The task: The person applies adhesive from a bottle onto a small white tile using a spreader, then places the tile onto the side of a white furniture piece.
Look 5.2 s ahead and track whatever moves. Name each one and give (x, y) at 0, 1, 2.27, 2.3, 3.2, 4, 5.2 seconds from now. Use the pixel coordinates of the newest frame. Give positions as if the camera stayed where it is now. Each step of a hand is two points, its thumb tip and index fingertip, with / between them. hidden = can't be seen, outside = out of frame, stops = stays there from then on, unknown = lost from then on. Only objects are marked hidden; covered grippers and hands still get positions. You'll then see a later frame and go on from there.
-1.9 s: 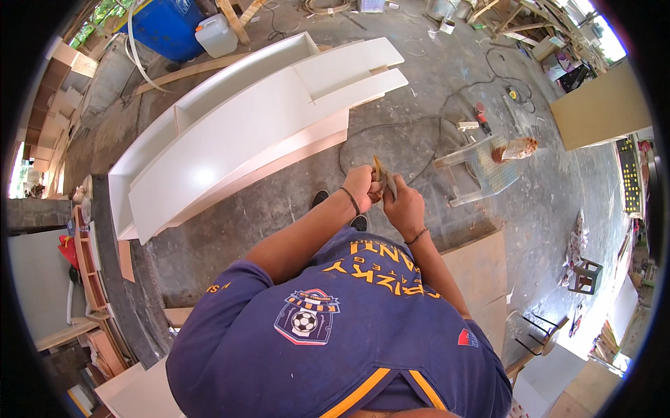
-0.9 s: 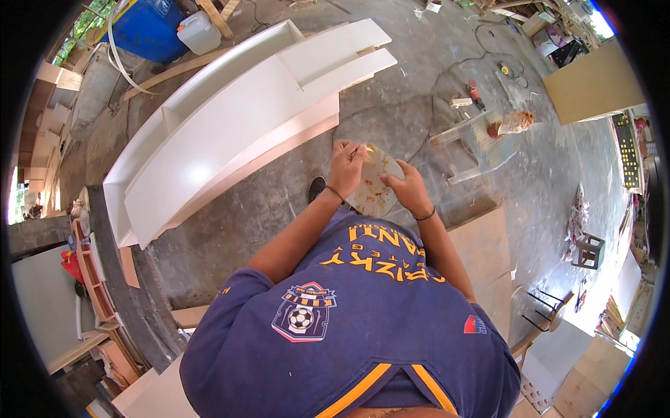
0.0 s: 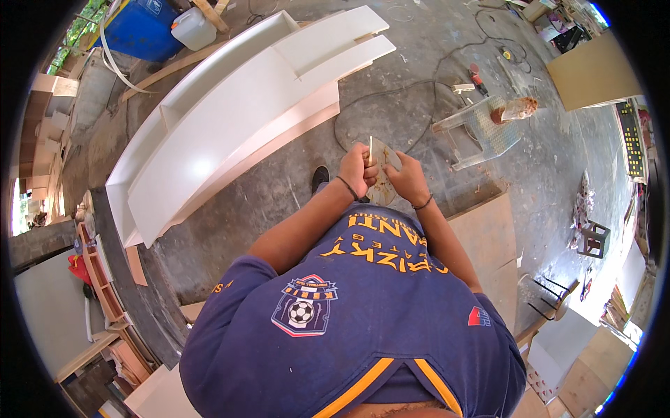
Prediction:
glue-stained white spreader: (383, 170) (400, 163) (390, 162) (389, 163) (409, 164) (397, 168) (383, 173)
left hand: (366, 147)/(359, 157) (387, 134)/(390, 134) (369, 126)/(368, 128) (368, 125)/(368, 128) (382, 175)/(375, 169) (369, 129)/(375, 133) (371, 117)/(373, 129)
right hand: (388, 165)/(390, 155) (419, 160)/(415, 147) (397, 163)/(397, 151) (396, 163)/(397, 151) (427, 179)/(421, 162) (420, 199)/(405, 187) (388, 175)/(388, 149)

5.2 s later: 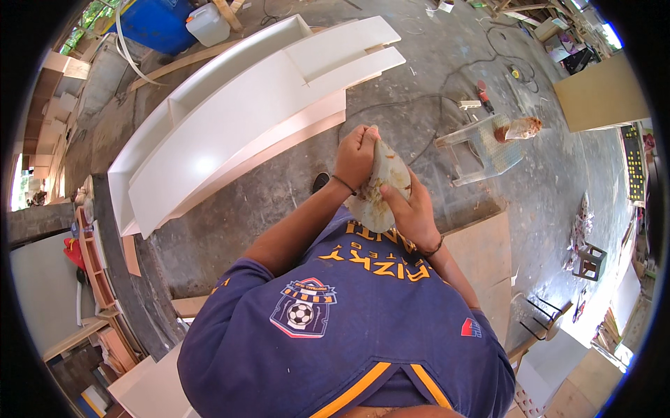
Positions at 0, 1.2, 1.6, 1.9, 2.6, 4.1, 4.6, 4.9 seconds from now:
glue-stained white spreader: (381, 186) (385, 171) (377, 167) (379, 170) (376, 162) (387, 116) (331, 106) (335, 94)
left hand: (373, 130)/(375, 142) (372, 129)/(372, 134) (362, 118)/(365, 125) (367, 122)/(371, 130) (355, 110)/(362, 120) (298, 104)/(298, 116) (311, 90)/(322, 97) (307, 81)/(315, 86)
right hand: (386, 188)/(388, 163) (399, 172)/(397, 155) (377, 177)/(380, 156) (387, 172)/(388, 154) (376, 172)/(381, 149) (403, 125)/(409, 113) (319, 111)/(335, 93) (331, 99)/(347, 86)

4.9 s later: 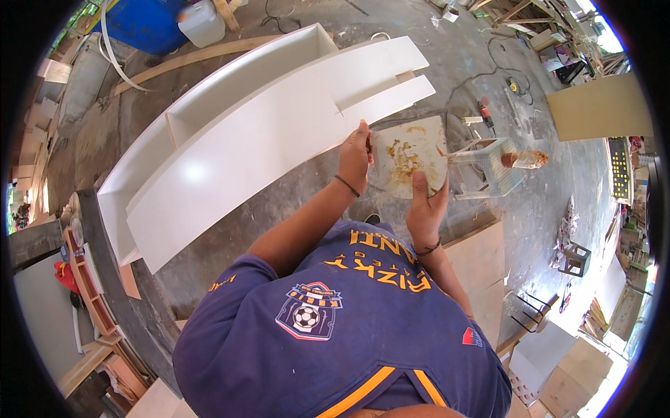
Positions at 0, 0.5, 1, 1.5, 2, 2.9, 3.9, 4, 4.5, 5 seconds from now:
glue-stained white spreader: (409, 156) (390, 151) (400, 147) (395, 155) (386, 164) (454, 159) (544, 161) (545, 159) (546, 163) (535, 226)
paper-wrapped glue bottle: (524, 160) (524, 160) (524, 160) (524, 160) (524, 160) (524, 160) (519, 160) (519, 161) (523, 165) (506, 214)
left hand: (368, 127)/(377, 135) (347, 123)/(356, 132) (361, 122)/(369, 126) (357, 131)/(356, 136) (322, 113)/(332, 120) (436, 135)/(432, 146) (356, 212)/(351, 212) (357, 216)/(353, 217) (368, 184)/(354, 181) (371, 135)/(358, 105)
right hand: (419, 172)/(429, 154) (399, 169)/(407, 151) (405, 171)/(414, 150) (401, 179)/(409, 156) (405, 195)/(391, 178) (471, 182)/(469, 167) (526, 148)/(536, 157) (526, 147)/(531, 155) (529, 163)/(538, 168) (518, 223)/(524, 229)

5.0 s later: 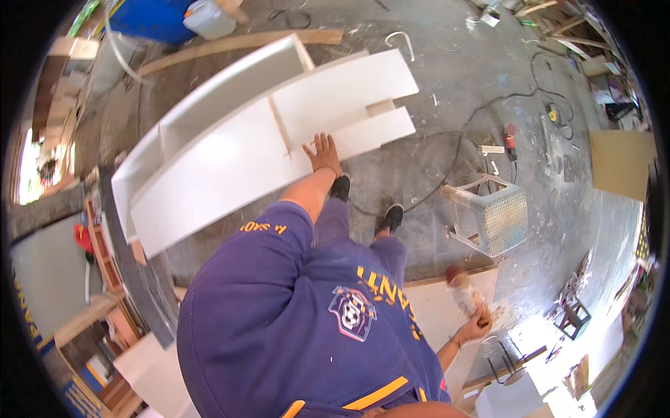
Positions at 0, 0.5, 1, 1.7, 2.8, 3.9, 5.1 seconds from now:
glue-stained white spreader: (500, 317) (471, 330) (517, 262) (301, 249) (148, 295) (122, 257) (122, 265)
paper-wrapped glue bottle: (467, 296) (431, 310) (462, 266) (314, 273) (202, 320) (117, 276) (103, 227)
left hand: (339, 171)/(328, 135) (342, 167)/(340, 146) (335, 178)/(334, 152) (295, 309)/(282, 297) (204, 331)/(188, 325) (115, 293)/(104, 278) (90, 248)/(96, 231)
right hand: (481, 307)/(488, 313) (453, 321)/(459, 328) (485, 266)/(504, 264) (336, 282)/(319, 264) (164, 307)/(152, 290) (127, 270)/(128, 257) (122, 271)/(126, 258)

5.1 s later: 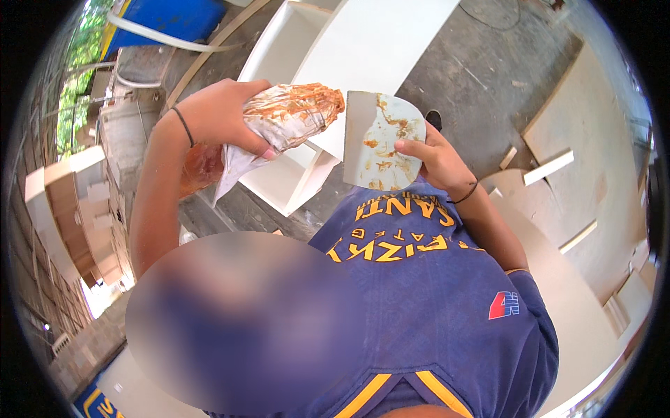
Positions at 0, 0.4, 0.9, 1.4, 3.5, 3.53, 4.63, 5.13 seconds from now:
glue-stained white spreader: (382, 141) (371, 154) (366, 163) (363, 161) (530, 69) (533, 73) (428, 138) (375, 168)
paper-wrapped glue bottle: (267, 131) (265, 121) (259, 119) (260, 121) (383, 98) (385, 96) (306, 33) (311, 25)
left hand: (261, 154)/(269, 102) (255, 148)/(265, 96) (249, 151)/(262, 92) (251, 153)/(264, 93) (393, 126)/(385, 59) (393, 124)/(384, 58) (325, 38)/(286, 25) (346, 61)/(318, 45)
right hand: (399, 143)/(387, 117) (385, 158)/(376, 131) (383, 168)/(372, 138) (380, 168)/(370, 133) (563, 123)/(559, 70) (566, 124)/(564, 69) (437, 152)/(434, 138) (378, 176)/(378, 166)

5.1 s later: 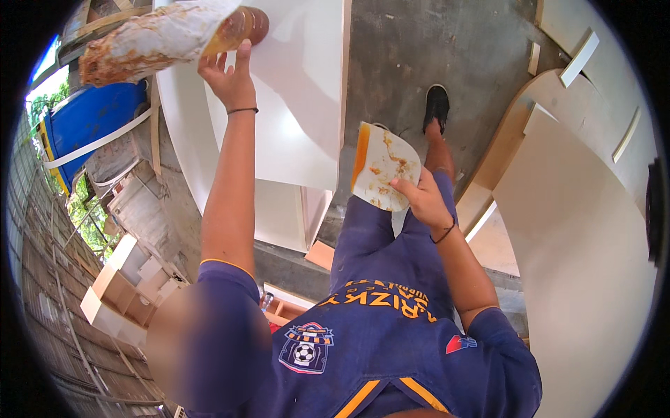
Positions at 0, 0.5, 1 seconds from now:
glue-stained white spreader: (385, 167) (360, 171) (376, 172)
left hand: (251, 44)/(209, 50) (291, 48)/(242, 53) (288, 47)/(240, 50)
right hand: (393, 180)/(388, 161) (365, 185)/(364, 157) (384, 185)/(381, 168)

